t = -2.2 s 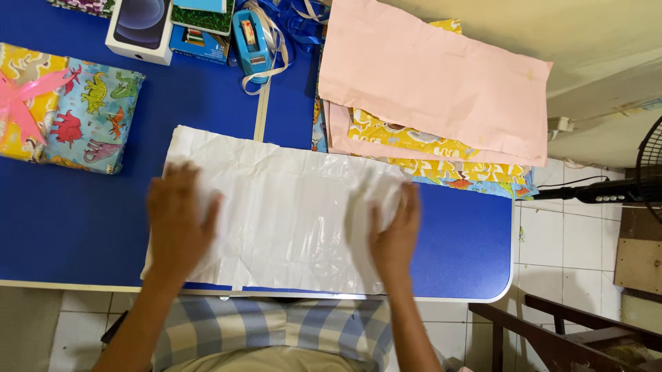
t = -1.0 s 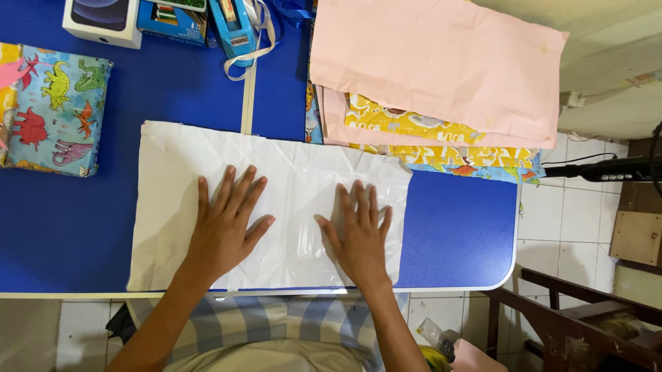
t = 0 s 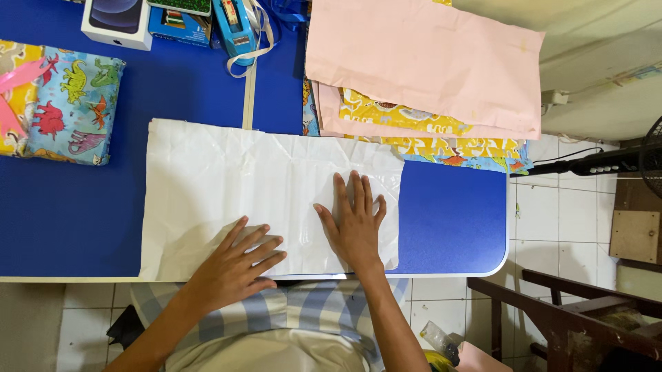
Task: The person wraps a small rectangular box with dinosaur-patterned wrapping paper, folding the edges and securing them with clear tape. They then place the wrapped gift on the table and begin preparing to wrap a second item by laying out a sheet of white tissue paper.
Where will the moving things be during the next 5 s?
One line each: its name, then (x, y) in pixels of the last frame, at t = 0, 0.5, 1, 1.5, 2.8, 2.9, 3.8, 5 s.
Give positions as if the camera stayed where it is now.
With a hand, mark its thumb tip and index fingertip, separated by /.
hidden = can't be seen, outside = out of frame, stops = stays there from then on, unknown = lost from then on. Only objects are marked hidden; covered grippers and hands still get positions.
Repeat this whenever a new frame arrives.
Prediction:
dinosaur wrapping paper sheet with white back: (271, 204) (269, 210) (267, 211) (267, 209) (272, 217) (272, 218) (264, 220) (262, 215)
left hand: (277, 289)/(283, 255) (266, 287)/(270, 276) (267, 236)/(262, 205) (273, 198)/(265, 163) (321, 215)/(313, 178) (319, 216)/(312, 179) (286, 216)/(282, 180) (258, 220)/(249, 182)
right hand: (317, 210)/(339, 177) (315, 220)/(339, 189) (311, 221)/(337, 189) (296, 201)/(314, 166) (349, 197)/(378, 166) (357, 193)/(385, 163) (351, 208)/(369, 177) (280, 223)/(295, 187)

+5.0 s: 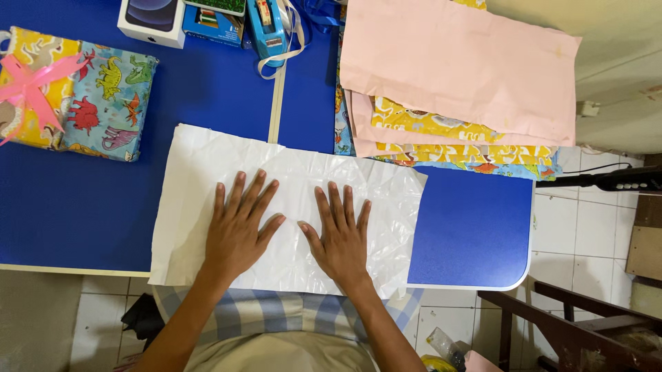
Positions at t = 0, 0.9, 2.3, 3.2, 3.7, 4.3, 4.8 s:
white iPhone box: (152, 12) (152, 12) (152, 12) (192, 56) (276, 153) (313, 202) (314, 208)
left hand: (283, 220)/(276, 182) (257, 200)/(243, 166) (180, 41)/(141, 19) (179, 107)/(169, 89) (248, 167)/(253, 155) (286, 214)/(289, 204) (290, 220)/(291, 212)
right hand: (304, 224)/(321, 189) (302, 214)/(318, 181) (186, 73)/(209, 65) (206, 91)/(206, 84) (288, 188)/(289, 164) (326, 236)/(324, 212) (327, 238)/(337, 208)

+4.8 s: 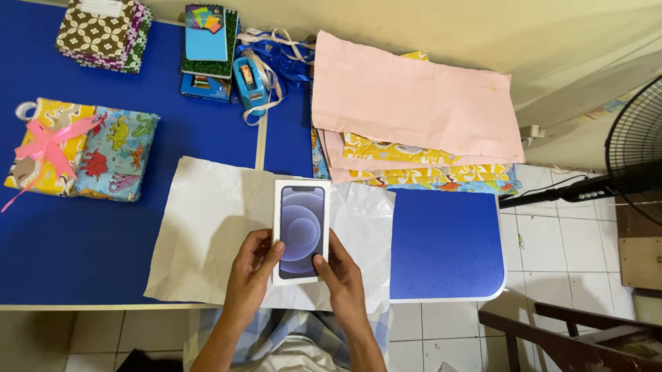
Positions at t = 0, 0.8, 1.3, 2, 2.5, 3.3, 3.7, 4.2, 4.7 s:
dinosaur wrapping paper sheet with white back: (274, 238) (274, 238) (290, 241) (323, 248) (331, 248) stops
white iPhone box: (301, 231) (271, 245) (283, 243) (280, 251) (267, 255) stops
left hand: (280, 244)/(281, 238) (250, 262)/(247, 248) (232, 258)/(211, 230) (232, 261)/(209, 239) (239, 261)/(235, 244) (254, 264)/(242, 242) (247, 262)/(248, 238) (256, 271)/(252, 235) (261, 304)/(252, 236)
right hand: (315, 258)/(323, 231) (288, 267)/(293, 246) (300, 263)/(303, 245) (299, 271)/(306, 251) (286, 274)/(295, 255) (288, 274)/(290, 256) (285, 275)/(285, 254) (285, 277)/(287, 256) (284, 276)/(293, 242)

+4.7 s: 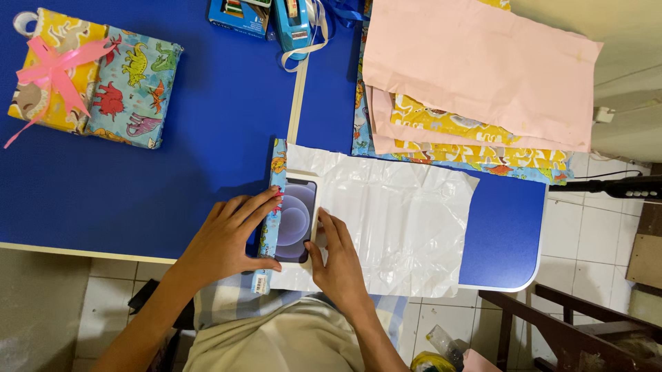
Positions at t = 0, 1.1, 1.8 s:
left hand: (280, 271)/(278, 198) (278, 292)/(272, 208) (272, 274)/(269, 228)
right hand: (307, 243)/(320, 209) (310, 180)/(282, 159) (278, 160)/(284, 141)

